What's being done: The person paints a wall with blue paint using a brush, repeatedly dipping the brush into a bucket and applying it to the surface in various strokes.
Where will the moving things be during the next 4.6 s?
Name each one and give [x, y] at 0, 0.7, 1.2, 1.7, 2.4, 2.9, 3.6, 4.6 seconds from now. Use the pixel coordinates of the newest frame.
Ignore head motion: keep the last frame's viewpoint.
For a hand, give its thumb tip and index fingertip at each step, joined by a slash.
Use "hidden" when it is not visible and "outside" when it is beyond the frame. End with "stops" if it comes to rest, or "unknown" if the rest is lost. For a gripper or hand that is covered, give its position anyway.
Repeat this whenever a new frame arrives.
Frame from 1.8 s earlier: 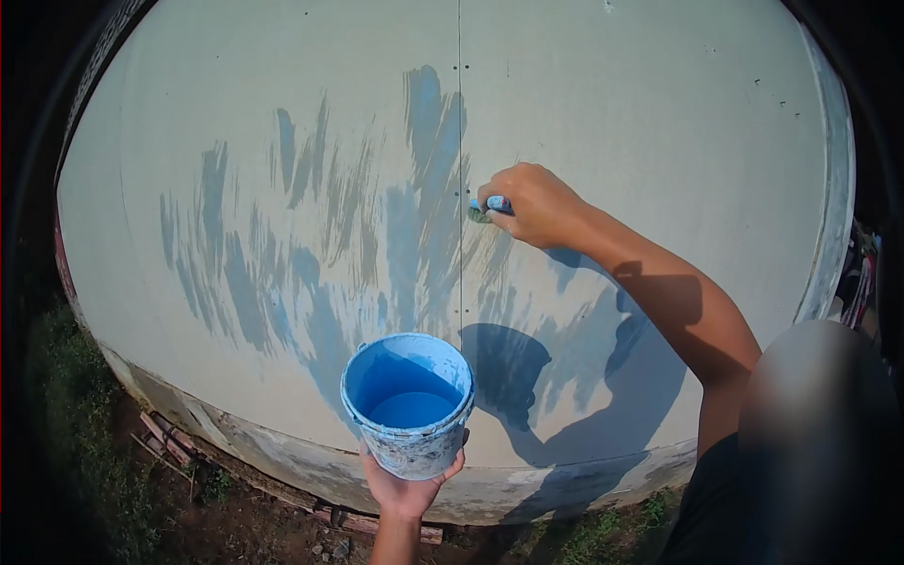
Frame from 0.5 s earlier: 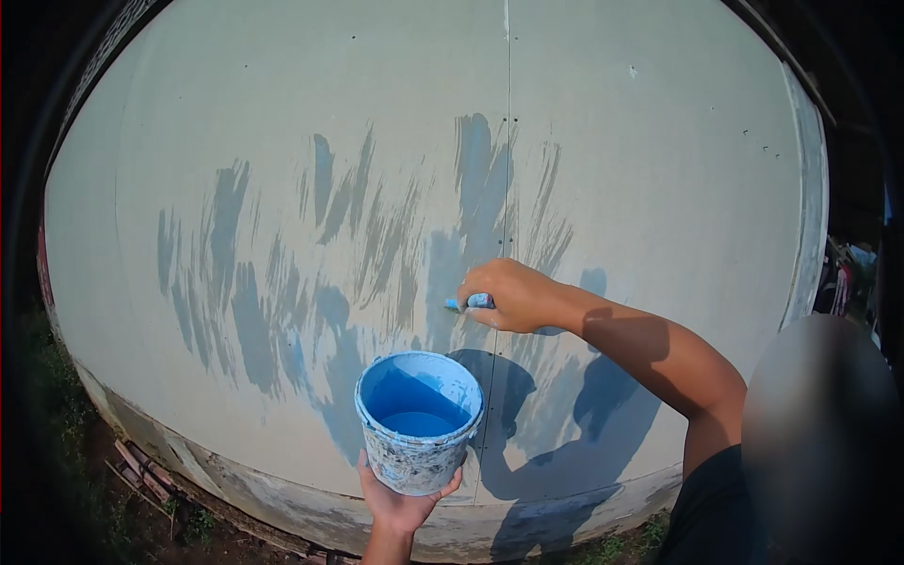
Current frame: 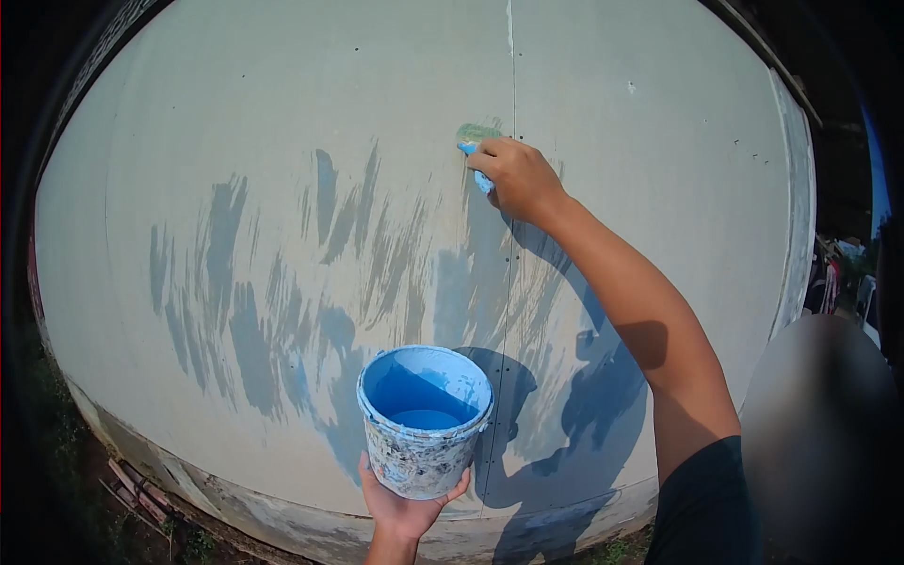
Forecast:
paint-stained plastic bucket: [422, 421] [401, 428] [398, 434] [382, 447] [430, 463] [460, 484] [498, 484] [580, 459]
blue-handled paintbrush: [477, 155] [469, 133] [374, 212] [379, 267] [468, 415] [496, 460] [547, 460] [632, 433]
left hand: [367, 447]/[423, 424] [346, 450]/[404, 432] [343, 450]/[397, 435] [327, 465]/[380, 450] [363, 463]/[401, 446] [394, 483]/[426, 469] [433, 493]/[463, 472] [532, 479]/[562, 456]
right hand: [491, 182]/[476, 169] [477, 158]/[467, 144] [377, 220]/[375, 211] [385, 289]/[382, 281] [483, 422]/[487, 404] [492, 457]/[501, 456] [539, 458]/[553, 457] [633, 452]/[637, 439]

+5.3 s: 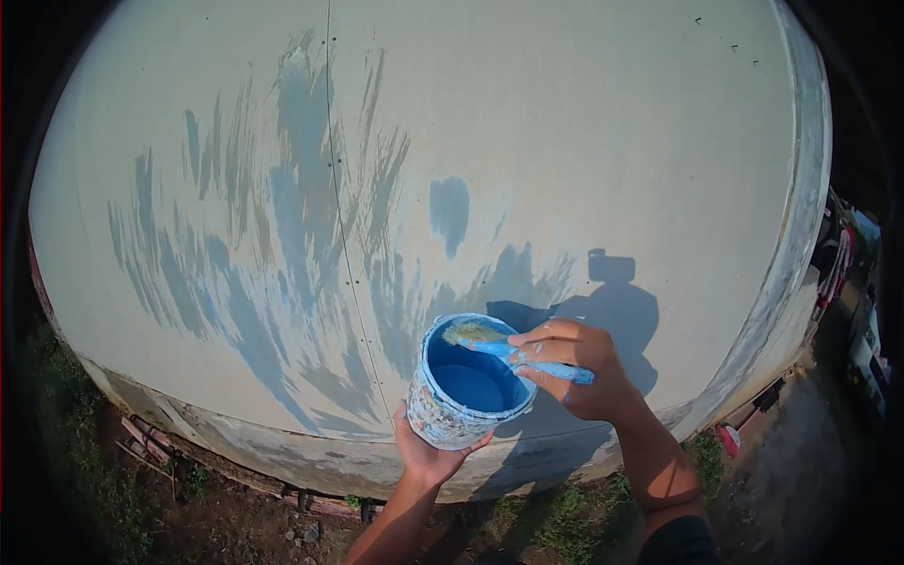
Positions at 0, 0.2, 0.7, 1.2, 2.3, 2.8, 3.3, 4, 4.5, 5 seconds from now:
paint-stained plastic bucket: [469, 381] [477, 361] [480, 343] [427, 329] [373, 317] [357, 338] [325, 361] [340, 382] [353, 377] [376, 364]
blue-handled paintbrush: [511, 352] [535, 327] [538, 323] [472, 300] [380, 167] [433, 69] [411, 189] [424, 201] [437, 312] [517, 106]
left hand: [405, 396]/[456, 377] [415, 381]/[469, 362] [411, 368]/[469, 345] [367, 357]/[423, 330] [310, 348]/[363, 319] [303, 365]/[353, 337] [276, 388]/[330, 363] [289, 404]/[334, 382] [300, 398]/[350, 377] [325, 389]/[378, 364]
right hand: [520, 376]/[522, 357] [543, 352]/[542, 333] [544, 347]/[546, 328] [482, 328]/[471, 305] [386, 184]/[379, 171] [446, 93]/[428, 74] [430, 210]/[410, 189] [435, 218]/[425, 206] [448, 337]/[432, 322] [520, 131]/[516, 113]

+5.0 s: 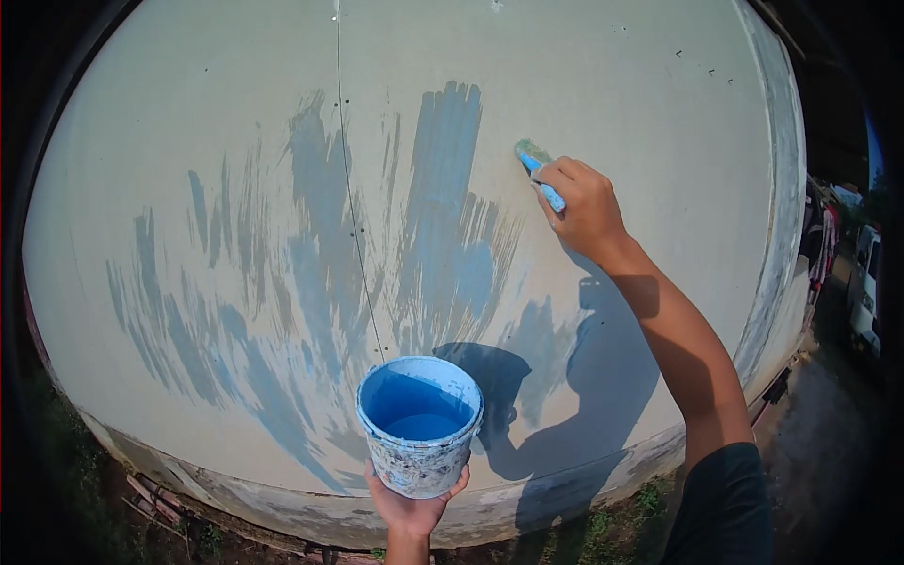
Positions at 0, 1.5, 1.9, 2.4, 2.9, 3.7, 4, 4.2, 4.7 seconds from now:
paint-stained plastic bucket: [418, 427] hidden [411, 380] [405, 385] [425, 388] [442, 389] [451, 392] [452, 403] [444, 412]
blue-handled paintbrush: [538, 172] [491, 190] [507, 116] [468, 253] [500, 244] [533, 292] [555, 137] [532, 241] [542, 202]
right hand: [542, 196]/[540, 180] [503, 211]/[497, 204] [516, 126]/[506, 115] [486, 266]/[467, 258] [515, 268]/[498, 256] [552, 307]/[537, 300] [563, 162]/[554, 150] [533, 266]/[536, 260] [549, 222]/[542, 209]

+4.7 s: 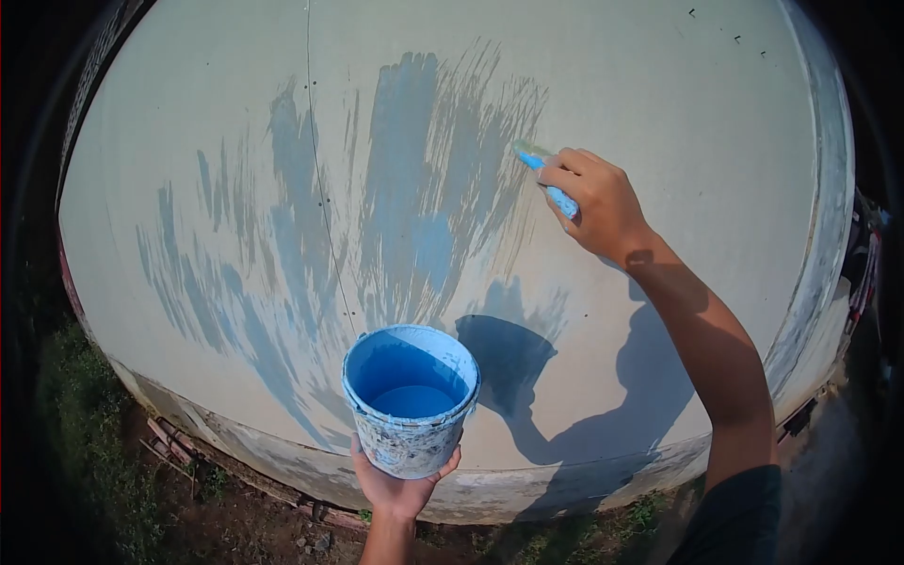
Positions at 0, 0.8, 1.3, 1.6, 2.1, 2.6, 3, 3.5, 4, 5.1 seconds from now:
paint-stained plastic bucket: [410, 401] [409, 389] [426, 395] [466, 400] [487, 414] [503, 419] [510, 423] [507, 384] [491, 385] [484, 426]
blue-handled paintbrush: [544, 174] [522, 179] [487, 292] [495, 383] [513, 401] [546, 409] [573, 415] [591, 343] [592, 204] [575, 374]
left hand: [354, 431]/[414, 403] [355, 411]/[411, 391] [375, 413]/[422, 391] [402, 413]/[447, 391] [416, 423]/[460, 400] [425, 435]/[468, 410] [434, 443]/[482, 417] [441, 411]/[500, 385] [428, 413]/[485, 383] [427, 454]/[481, 427]
right hand: [552, 199]/[541, 183] [526, 212]/[517, 200] [489, 315]/[484, 298] [504, 399]/[495, 382] [510, 409]/[513, 396] [544, 424]/[547, 408] [572, 431]/[575, 416] [593, 375]/[591, 353] [589, 229]/[590, 210] [587, 397]/[573, 387]

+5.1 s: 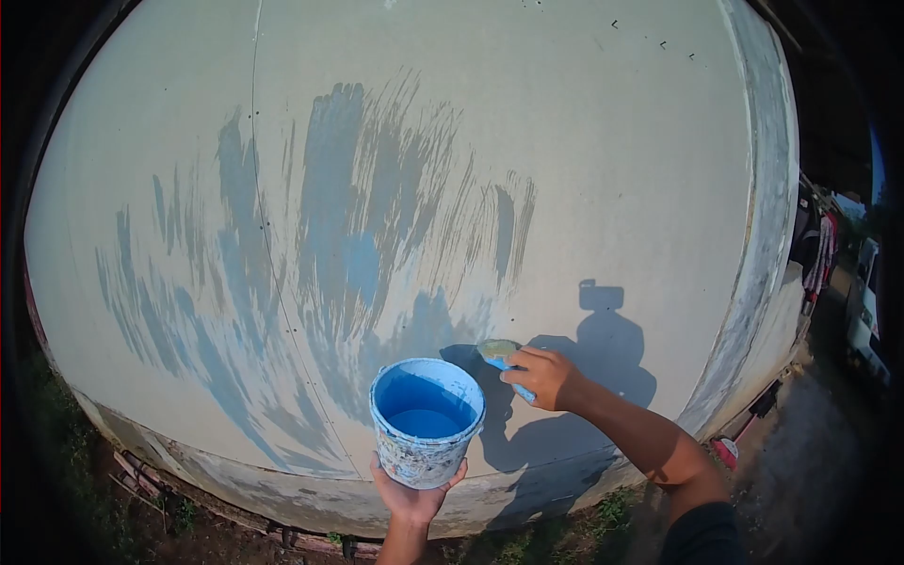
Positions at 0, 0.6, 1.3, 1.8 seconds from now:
paint-stained plastic bucket: [425, 422] [425, 427] [414, 445] [411, 443]
blue-handled paintbrush: [506, 366] [498, 371] [516, 339] [545, 232]
left hand: [374, 451]/[423, 424] [373, 454]/[417, 428] [368, 469]/[412, 445] [360, 470]/[405, 441]
right hand: [520, 387]/[505, 378] [504, 388]/[499, 379] [519, 364]/[513, 353] [549, 259]/[541, 247]

